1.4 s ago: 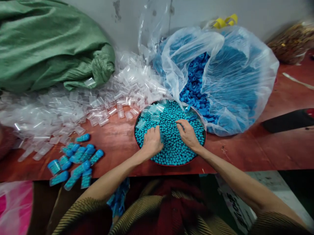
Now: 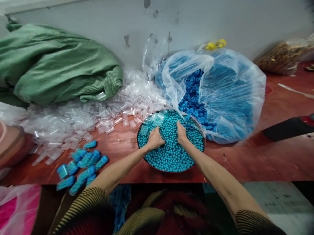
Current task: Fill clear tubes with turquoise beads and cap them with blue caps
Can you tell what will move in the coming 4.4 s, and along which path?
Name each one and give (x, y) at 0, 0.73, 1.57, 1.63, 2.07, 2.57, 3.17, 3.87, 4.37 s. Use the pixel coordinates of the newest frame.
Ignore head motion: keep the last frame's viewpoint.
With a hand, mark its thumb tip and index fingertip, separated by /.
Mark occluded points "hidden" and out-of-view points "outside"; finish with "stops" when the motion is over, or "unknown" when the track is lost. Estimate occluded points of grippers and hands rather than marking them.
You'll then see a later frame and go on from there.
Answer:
handful of blue caps: hidden hidden hidden hidden hidden (186, 101) (177, 119) (177, 122) (177, 122)
left hand: (164, 141)/(160, 128) (170, 141)/(162, 126) (169, 139)/(163, 127) (168, 140)/(161, 128) (165, 141)/(162, 137) (164, 141)/(162, 138) (165, 142)/(164, 138) (164, 138)/(161, 135) (162, 139)/(162, 135)
right hand: (178, 120)/(174, 125) (169, 117)/(168, 120) (163, 133)/(160, 129) (172, 130)/(167, 128) (180, 134)/(176, 131) (184, 98)/(184, 100) (176, 118)/(174, 118) (173, 131)/(177, 130) (171, 132)/(167, 128)

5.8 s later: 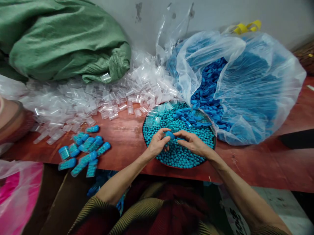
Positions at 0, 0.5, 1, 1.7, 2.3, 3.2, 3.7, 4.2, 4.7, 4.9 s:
clear bead tube with blue cap: (169, 138) (170, 138) (171, 142) (113, 134) stops
clear bead tube with blue cap: hidden hidden hidden hidden (172, 131) (170, 133) (173, 137) stops
left hand: (172, 137)/(171, 132) (172, 139)/(172, 128) (173, 140)/(173, 137) (163, 136)/(164, 132) (174, 133)/(174, 130) (171, 134)/(173, 132) (175, 139)/(176, 130) (175, 141)/(177, 130) (173, 138)/(174, 131) (172, 138)/(173, 132)
right hand: (177, 140)/(173, 137) (166, 150)/(170, 128) (162, 151)/(171, 132) (188, 125)/(190, 122) (189, 139)/(185, 137) (182, 132)/(182, 133) (176, 132)/(180, 136) (176, 134)/(178, 139) (176, 137)/(174, 140) (175, 139)/(172, 140)

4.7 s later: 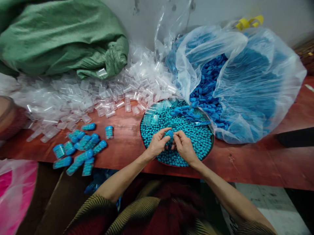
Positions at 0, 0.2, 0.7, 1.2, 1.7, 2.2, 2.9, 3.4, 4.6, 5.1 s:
clear bead tube with blue cap: (169, 137) (169, 137) (166, 135) (169, 136) (168, 142) (127, 136) (111, 138) stops
left hand: (170, 137)/(171, 129) (170, 136)/(171, 131) (169, 137)/(167, 131) (170, 139)/(170, 126) (170, 141)/(170, 136) (130, 136)/(131, 130) (174, 128)/(174, 124) (170, 127)/(171, 125) (173, 133)/(172, 128) (173, 134)/(172, 124)
right hand: (173, 136)/(172, 138) (172, 137)/(170, 138) (176, 132)/(172, 129) (163, 146)/(171, 125) (161, 149)/(168, 134) (174, 139)/(171, 135) (195, 128)/(186, 125) (188, 133)/(186, 130) (177, 130)/(175, 130) (176, 133)/(174, 134)

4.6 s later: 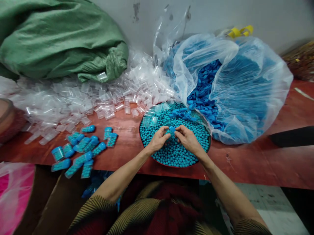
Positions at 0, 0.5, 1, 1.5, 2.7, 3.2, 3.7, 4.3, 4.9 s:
clear bead tube with blue cap: (170, 133) (170, 134) (170, 135) (167, 135) (169, 141) (164, 142) (120, 139) stops
left hand: (172, 134)/(170, 129) (172, 135)/(171, 125) (171, 137)/(171, 127) (170, 135)/(168, 130) (171, 138)/(170, 135) (169, 141)/(165, 136) (123, 140)/(121, 135) (168, 126)/(168, 121) (169, 129)/(170, 126)
right hand: (175, 131)/(174, 132) (175, 134)/(173, 136) (176, 136)/(173, 136) (173, 139)/(169, 136) (162, 149)/(168, 132) (161, 151)/(163, 134) (176, 135)/(174, 130) (176, 124)/(172, 119) (175, 127)/(170, 124)

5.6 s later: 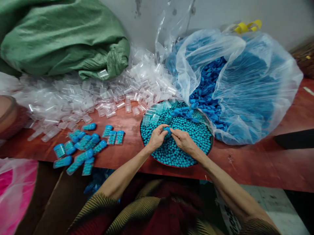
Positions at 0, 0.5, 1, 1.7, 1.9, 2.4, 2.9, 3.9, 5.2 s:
clear bead tube with blue cap: (167, 133) (168, 130) (169, 137) (135, 136) (131, 137) (124, 141) stops
clear bead tube with blue cap: hidden hidden hidden hidden hidden (172, 123) (178, 121) (172, 127) (170, 132)
left hand: (167, 131)/(169, 127) (170, 133)/(169, 125) (171, 133)/(170, 129) (137, 135)/(138, 131) (136, 129)/(138, 125) (174, 123)/(172, 120) (176, 123)/(176, 118) (174, 129)/(173, 122) (172, 133)/(172, 124)
right hand: (172, 135)/(166, 131) (171, 132)/(169, 123) (162, 142)/(169, 127) (168, 135)/(165, 127) (176, 115)/(172, 112) (182, 126)/(178, 122) (183, 130)/(182, 129) (176, 126)/(173, 127) (164, 143)/(169, 123)

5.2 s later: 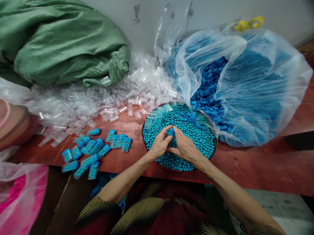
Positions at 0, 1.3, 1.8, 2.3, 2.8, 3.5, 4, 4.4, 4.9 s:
clear bead tube with blue cap: (171, 136) (151, 140) (123, 138) (122, 143) (121, 147) stops
clear plastic tube: hidden hidden hidden hidden (167, 129) (167, 123) (176, 134) (176, 137) (172, 136)
left hand: (173, 137)/(173, 127) (150, 139)/(150, 134) (135, 138)/(134, 131) (133, 140)/(133, 133) (164, 144)/(166, 134) (166, 127)/(168, 126) (178, 141)/(177, 134) (175, 143)/(177, 136) (173, 142)/(173, 134)
right hand: (166, 147)/(170, 126) (157, 150)/(159, 132) (149, 123)/(148, 113) (162, 130)/(159, 123) (172, 154)/(169, 151) (174, 123)/(173, 118) (180, 134)/(176, 135) (180, 127)/(174, 123) (178, 122)/(173, 117)

